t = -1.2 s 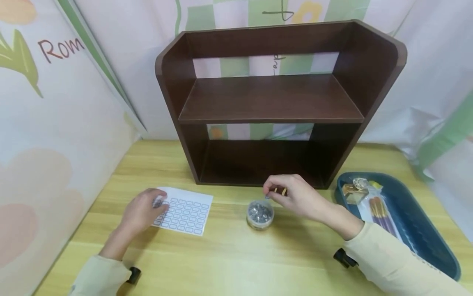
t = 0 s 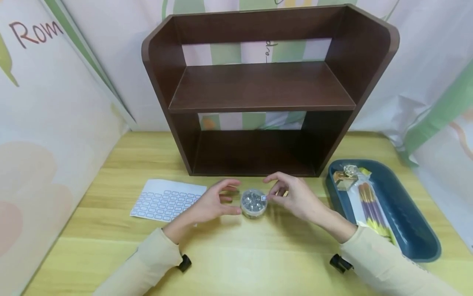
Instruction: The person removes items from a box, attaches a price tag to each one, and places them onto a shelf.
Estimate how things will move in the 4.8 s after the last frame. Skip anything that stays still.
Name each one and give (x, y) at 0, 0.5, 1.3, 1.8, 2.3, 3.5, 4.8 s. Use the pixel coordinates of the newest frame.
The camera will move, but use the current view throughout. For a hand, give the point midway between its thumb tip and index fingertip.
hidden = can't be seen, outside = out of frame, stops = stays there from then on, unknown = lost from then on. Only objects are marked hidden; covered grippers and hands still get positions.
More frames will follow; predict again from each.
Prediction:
small price tag sticker: (263, 198) (266, 207) (264, 214) (260, 207) (260, 205) (260, 204) (260, 209)
left hand: (251, 196) (261, 200) (263, 198) (262, 193) (263, 190) (263, 190) (262, 197)
right hand: (276, 191) (277, 199) (275, 201) (273, 195) (272, 193) (273, 193) (325, 167)

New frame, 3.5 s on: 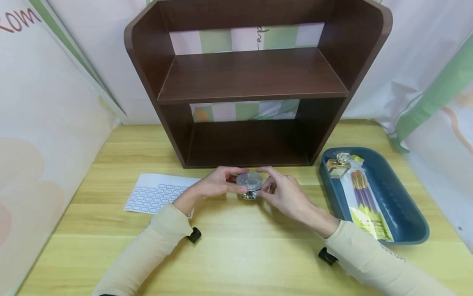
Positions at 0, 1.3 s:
right hand: (267, 183) (318, 155)

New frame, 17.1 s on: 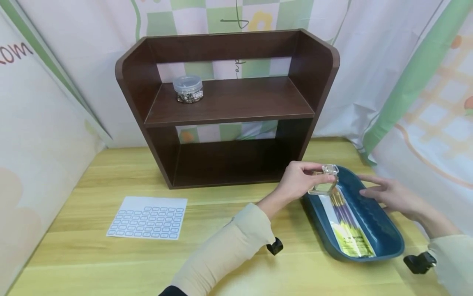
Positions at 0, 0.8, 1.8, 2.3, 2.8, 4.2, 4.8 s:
square glass perfume bottle: (324, 181) (310, 176) (272, 175) (251, 186) (239, 194) (237, 201) (236, 202)
left hand: (341, 173) (327, 169) (286, 169) (265, 180) (253, 191) (248, 195) (221, 196)
right hand: (367, 184) (369, 183) (368, 180) (369, 180) (368, 179) (373, 178) (354, 163)

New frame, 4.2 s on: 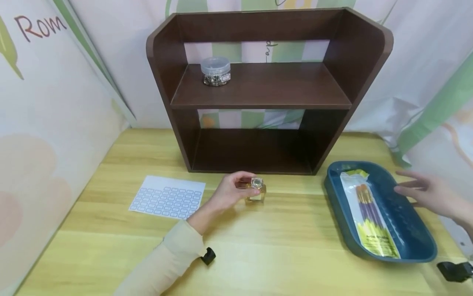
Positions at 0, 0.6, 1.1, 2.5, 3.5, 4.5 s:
left hand: (268, 186) (241, 184) (201, 180) (164, 181) (174, 194) (174, 194)
right hand: (406, 180) (388, 162) (342, 161) (247, 182) (209, 199) (194, 196)

